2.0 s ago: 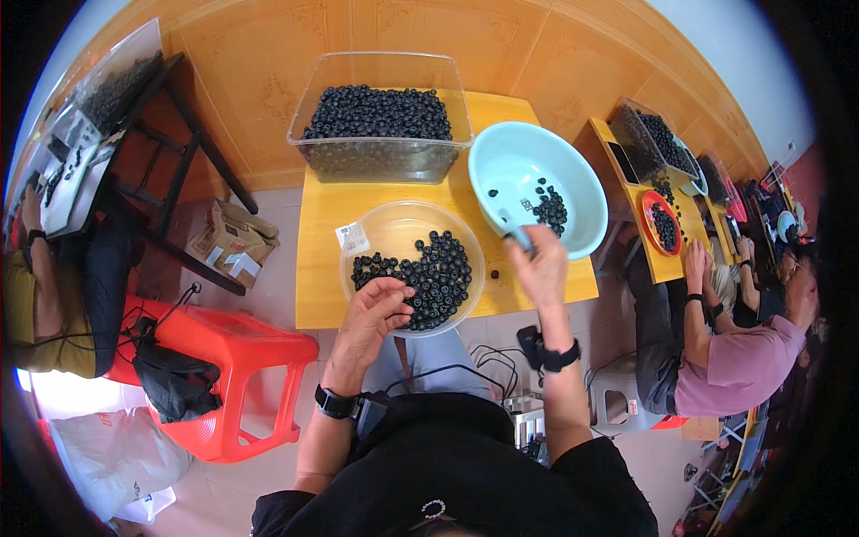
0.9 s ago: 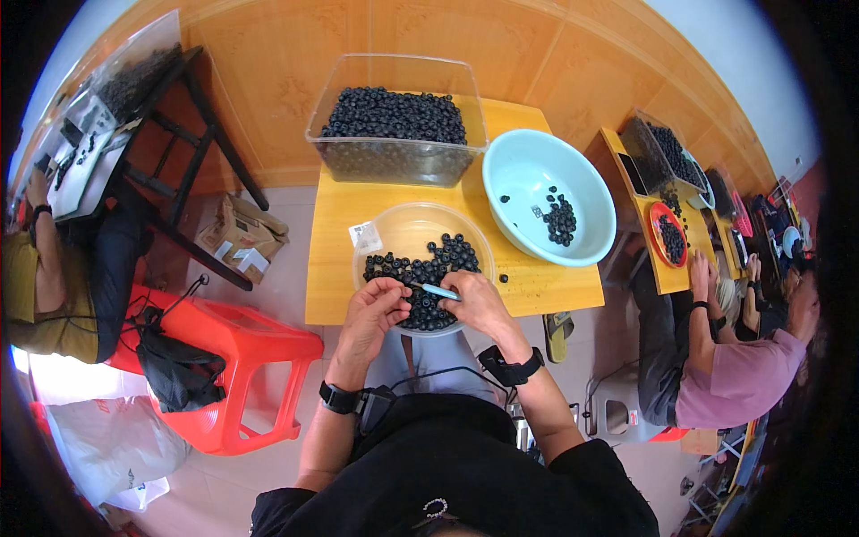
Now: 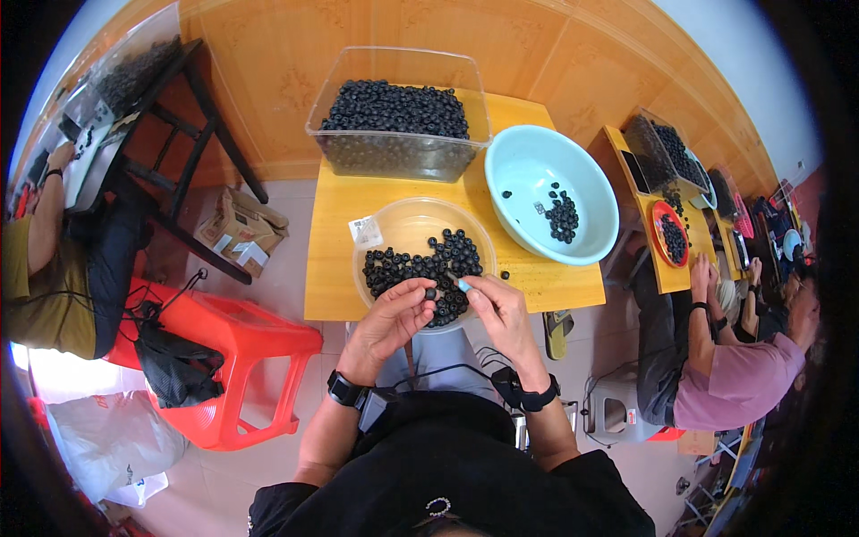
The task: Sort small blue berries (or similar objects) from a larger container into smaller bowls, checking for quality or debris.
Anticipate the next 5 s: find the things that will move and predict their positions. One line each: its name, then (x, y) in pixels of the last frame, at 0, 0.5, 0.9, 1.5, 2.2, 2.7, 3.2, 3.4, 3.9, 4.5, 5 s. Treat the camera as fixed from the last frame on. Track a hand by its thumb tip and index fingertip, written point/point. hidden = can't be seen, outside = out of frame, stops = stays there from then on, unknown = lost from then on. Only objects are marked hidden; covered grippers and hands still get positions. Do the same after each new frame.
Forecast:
small knife with light blue handle: (462, 285) (448, 308) (446, 304) (455, 306) (531, 243) (484, 284) (487, 292) (467, 292) (456, 303) (452, 303) (472, 287)
small black bead: hidden hidden hidden hidden hidden hidden (433, 277) (435, 283) (439, 290) (437, 295) (432, 297)
left hand: (420, 291)/(429, 281) (422, 296)/(428, 287) (420, 297)/(422, 291) (426, 304)/(428, 292) (395, 288)/(398, 280) (430, 292)/(420, 278) (429, 280)/(433, 268) (426, 283)/(433, 270) (428, 291)/(432, 280) (427, 293)/(428, 287) (422, 297)/(426, 289)
right hand: (468, 296)/(465, 284) (454, 315)/(453, 301) (454, 312)/(452, 297) (442, 318)/(445, 295) (524, 255)/(534, 240) (480, 293)/(483, 284) (479, 297)/(480, 289) (472, 302)/(471, 290) (455, 311)/(458, 296) (455, 309)/(456, 294) (466, 296)/(469, 281)

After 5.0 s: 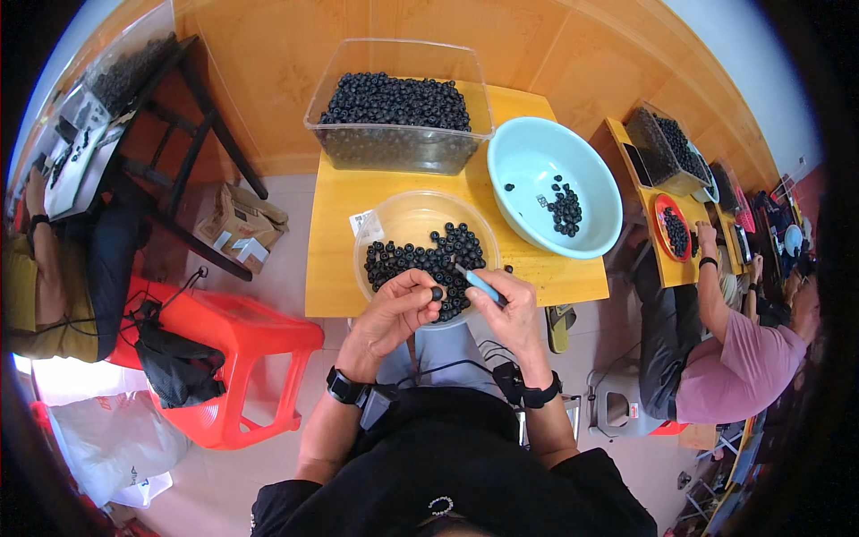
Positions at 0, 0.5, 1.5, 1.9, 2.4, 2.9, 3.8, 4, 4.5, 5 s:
small knife with light blue handle: (476, 282) (460, 293) (496, 273) (487, 275) (486, 276) (473, 283) (447, 296) (455, 277) (456, 301) (486, 285)
small black bead: (436, 293) (441, 312) hidden hidden hidden hidden hidden hidden hidden hidden
small black bead: hidden hidden hidden hidden (436, 279) (438, 287) (431, 290) (426, 304) (441, 307) hidden
left hand: (426, 292)/(430, 284) (432, 310)/(429, 296) (418, 281)/(415, 269) (430, 287)/(431, 275) (428, 279)/(434, 267) (430, 290)/(431, 277) (419, 289)/(419, 285) (417, 300)/(417, 294) (432, 305)/(428, 294) (437, 305)/(435, 297)
right hand: (470, 291)/(473, 276) (440, 309)/(439, 306) (491, 279)/(495, 270) (483, 285)/(485, 278) (486, 288)/(488, 275) unknown

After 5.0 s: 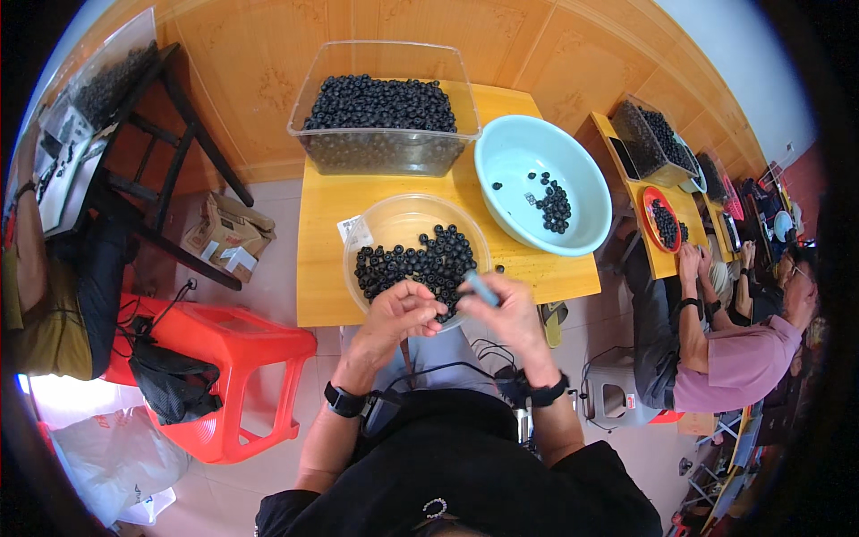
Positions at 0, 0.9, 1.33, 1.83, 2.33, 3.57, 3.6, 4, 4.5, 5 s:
small knife with light blue handle: (479, 287) (487, 279) (485, 278) (481, 282) (451, 304) (475, 285) (472, 288) (470, 275) (500, 266) (482, 283)
left hand: (430, 310)/(428, 301) (420, 303)/(423, 290) (422, 304)/(427, 294) (420, 283)/(425, 272) (415, 287)/(422, 276) (420, 297)/(422, 287) (424, 297)/(424, 287) (425, 303)/(425, 287) (421, 300)/(421, 291) (435, 325)/(441, 313)
right hand: (468, 298)/(469, 287) (480, 285)/(481, 276) (479, 287)/(480, 280) (473, 288)/(475, 282) (451, 310)/(451, 299) (467, 292)/(468, 279) (463, 296)/(465, 282) (467, 286)/(473, 266) (494, 277)/(498, 265) (475, 290)/(476, 280)

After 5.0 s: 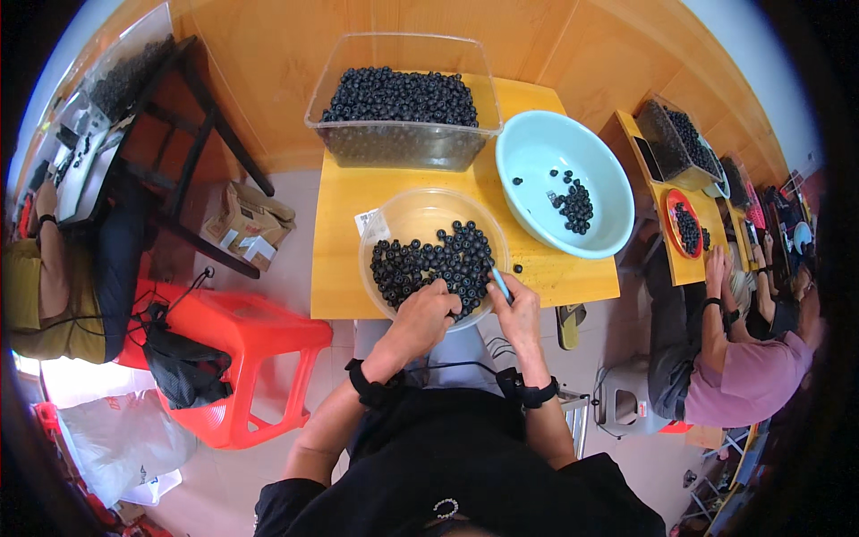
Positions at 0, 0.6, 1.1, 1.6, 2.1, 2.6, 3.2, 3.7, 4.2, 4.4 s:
small knife with light blue handle: (499, 281) (504, 270) (452, 295) (457, 294) (481, 266) (458, 306) (530, 262) (511, 281) (480, 302) (468, 309)
small black bead: hidden (436, 276) (438, 284) (443, 286) (439, 308) (438, 319) hidden hidden hidden hidden
left hand: (449, 322)/(456, 309) (429, 281)/(434, 267) (425, 283)/(435, 270) (430, 286)/(433, 279) (427, 300)/(428, 294) (439, 308)/(437, 296) (433, 300)/(435, 289) (450, 302)/(455, 291) (437, 293)/(440, 277) (435, 295)/(440, 279)
right hand: (492, 288)/(493, 277) (502, 282)/(504, 271) (457, 305)/(454, 282) (463, 305)/(460, 282) (485, 278)/(484, 262) (449, 317)/(452, 295) (524, 266)/(531, 252) (505, 289)/(507, 278) (478, 311)/(478, 295) (466, 318)/(467, 300)

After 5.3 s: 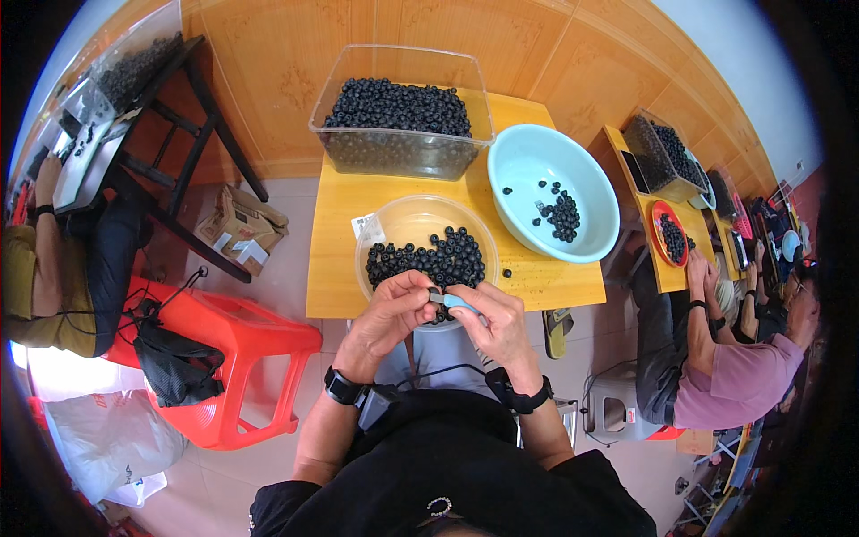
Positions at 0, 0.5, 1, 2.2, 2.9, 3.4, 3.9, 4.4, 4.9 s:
small knife with light blue handle: (454, 302) (470, 297) (519, 252) (498, 288) (500, 289) (474, 300) (458, 305) (457, 289) (466, 298)
small black bead: hidden hidden hidden hidden hidden (443, 287) (441, 294) (433, 302) (432, 294)
left hand: (423, 292)/(427, 285) (434, 303)/(436, 287) (425, 295)/(425, 282) (442, 301)/(448, 298) (443, 296)/(448, 282) (432, 287)/(438, 275) (430, 291)/(434, 283) (424, 298)/(427, 293) (422, 296)/(428, 284)
right hand: (453, 310)/(455, 292) (456, 310)/(460, 288) (503, 259)/(508, 250) (490, 294)/(492, 286) (488, 295)/(489, 288) (472, 306)/(472, 295) (458, 314)/(460, 300) (465, 295)/(468, 282) (465, 306)/(466, 290)

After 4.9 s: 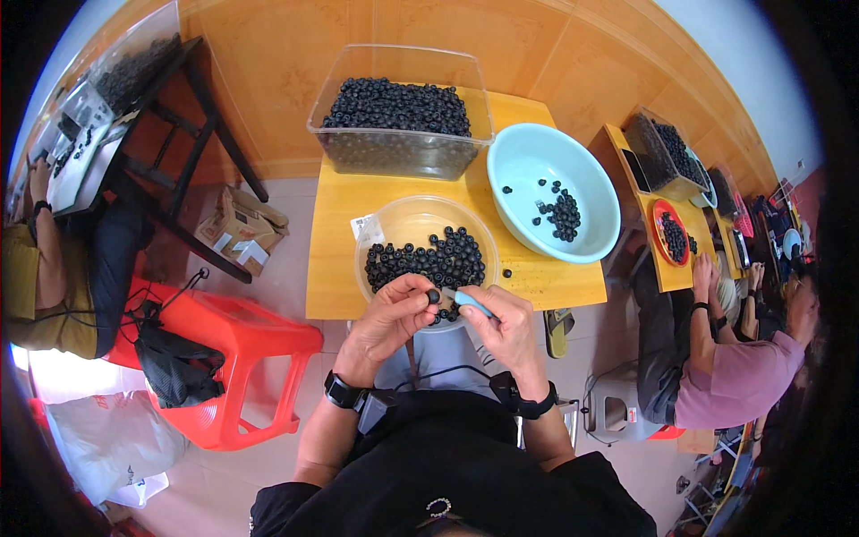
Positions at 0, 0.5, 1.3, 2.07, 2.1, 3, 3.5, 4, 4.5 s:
small knife with light blue handle: (466, 299) (456, 306) (562, 226) (499, 280) (499, 280) (470, 307) (465, 307) (464, 288) (460, 309)
small black bead: hidden hidden hidden hidden hidden (449, 292) (449, 298) (432, 311) (441, 310)
left hand: (422, 297)/(428, 286) (423, 301)/(428, 290) (423, 294)/(425, 285) (474, 299)/(476, 292) (473, 299)/(476, 293) (438, 292)/(443, 280) (437, 296)/(443, 287) (424, 307)/(427, 301) (430, 309)/(430, 300)
right hand: (465, 307)/(466, 292) (456, 318)/(458, 298) (551, 232)/(563, 218) (492, 289)/(490, 269) (492, 289)/(490, 269) (467, 314)/(466, 298) (465, 318)/(465, 299) (470, 301)/(470, 285) (446, 320)/(448, 300)

